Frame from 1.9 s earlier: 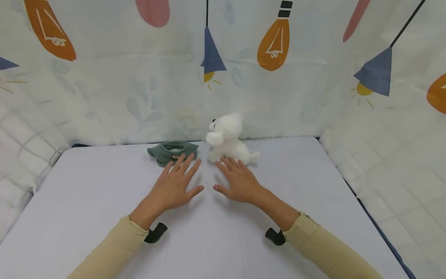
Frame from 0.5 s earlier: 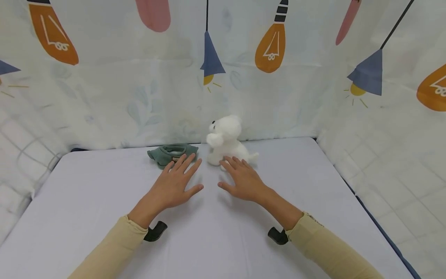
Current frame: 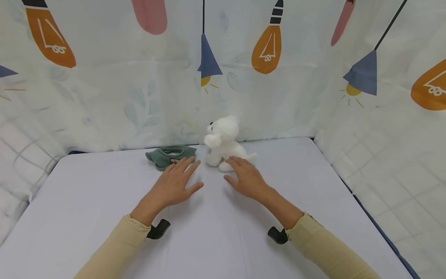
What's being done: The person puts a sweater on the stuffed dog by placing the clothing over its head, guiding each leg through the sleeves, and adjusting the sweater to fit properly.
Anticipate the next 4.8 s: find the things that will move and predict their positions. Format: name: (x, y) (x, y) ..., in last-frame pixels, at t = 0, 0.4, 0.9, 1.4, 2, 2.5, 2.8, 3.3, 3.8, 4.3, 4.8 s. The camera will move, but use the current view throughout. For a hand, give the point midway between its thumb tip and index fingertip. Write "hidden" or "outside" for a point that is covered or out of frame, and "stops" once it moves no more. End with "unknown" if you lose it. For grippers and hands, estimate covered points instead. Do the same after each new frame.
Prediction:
left hand: (193, 174) (191, 171) (192, 168) (194, 165) unknown
right hand: (218, 170) (219, 168) (222, 164) (224, 161) (223, 159) (224, 155) (224, 154) (224, 151) stops

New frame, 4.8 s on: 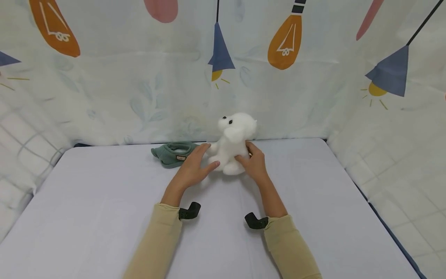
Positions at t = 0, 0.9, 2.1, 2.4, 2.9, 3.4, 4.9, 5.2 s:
white stuffed dog: (233, 144) (230, 143) (231, 145) (227, 146) (224, 146) (224, 142) (228, 155) (228, 155)
left hand: (207, 154) (211, 152) (212, 147) (204, 144) (207, 146) (206, 148) (178, 156) (175, 162)

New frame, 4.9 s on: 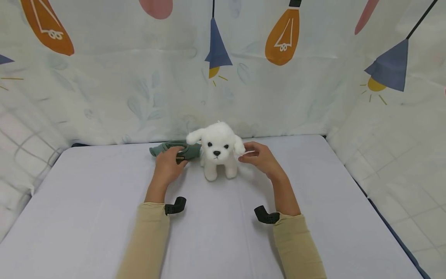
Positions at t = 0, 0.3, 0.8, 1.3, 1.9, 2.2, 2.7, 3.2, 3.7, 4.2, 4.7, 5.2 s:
small green sweater: (174, 151) (175, 153) (177, 146) (174, 135) (207, 136) (218, 142) (226, 144) (221, 147) (221, 147) (220, 151) (218, 153) (218, 154)
left hand: (176, 155) (173, 161) (166, 152) (165, 137) (201, 138) (222, 150) (220, 149) (203, 140) (201, 142) (200, 149) (197, 144) (194, 146)
right hand: (233, 153) (234, 153) (242, 141) (240, 136) (227, 137) (226, 136) (226, 137) (224, 139) (225, 139) (226, 145) stops

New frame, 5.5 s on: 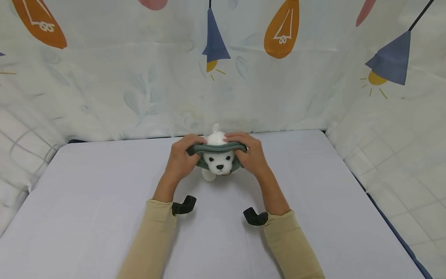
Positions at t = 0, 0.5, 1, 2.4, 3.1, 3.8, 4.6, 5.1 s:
white stuffed dog: (218, 155) (219, 161) (217, 161) (218, 149) (217, 149) (214, 138) (222, 156) (223, 155)
small green sweater: (217, 150) (219, 158) (217, 152) (218, 162) (218, 162) (217, 144) (222, 138) (218, 139)
left hand: (196, 148) (199, 162) (197, 154) (195, 151) (201, 164) (200, 153) (206, 151) (216, 152)
right hand: (223, 144) (224, 159) (221, 153) (230, 149) (224, 164) (223, 147) (226, 145) (220, 148)

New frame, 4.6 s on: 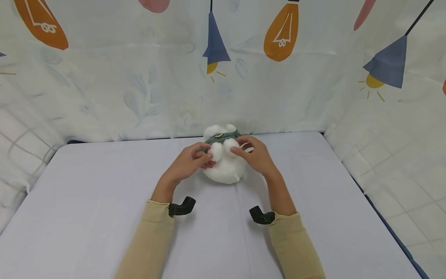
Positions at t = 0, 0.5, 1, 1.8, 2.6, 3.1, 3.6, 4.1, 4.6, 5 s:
left hand: (206, 152) (216, 153) (201, 147) (208, 153) (216, 155) (212, 150) (203, 144) (206, 148) stops
right hand: (226, 146) (220, 149) (225, 147) (227, 148) (221, 145) (219, 147) (213, 151) (215, 157) (214, 155) (218, 158)

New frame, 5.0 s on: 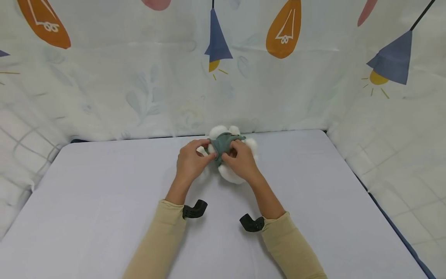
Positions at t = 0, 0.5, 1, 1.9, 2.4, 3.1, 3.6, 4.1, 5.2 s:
white stuffed dog: (229, 153) (229, 154) (229, 153) (228, 155) (227, 156) (223, 160) stops
left hand: (206, 148) (207, 152) (213, 153) (209, 153) (205, 154) (212, 155) stops
right hand: (220, 156) (219, 157) (225, 157) (223, 159) (230, 143) (220, 147) (218, 148) (223, 149) (216, 153)

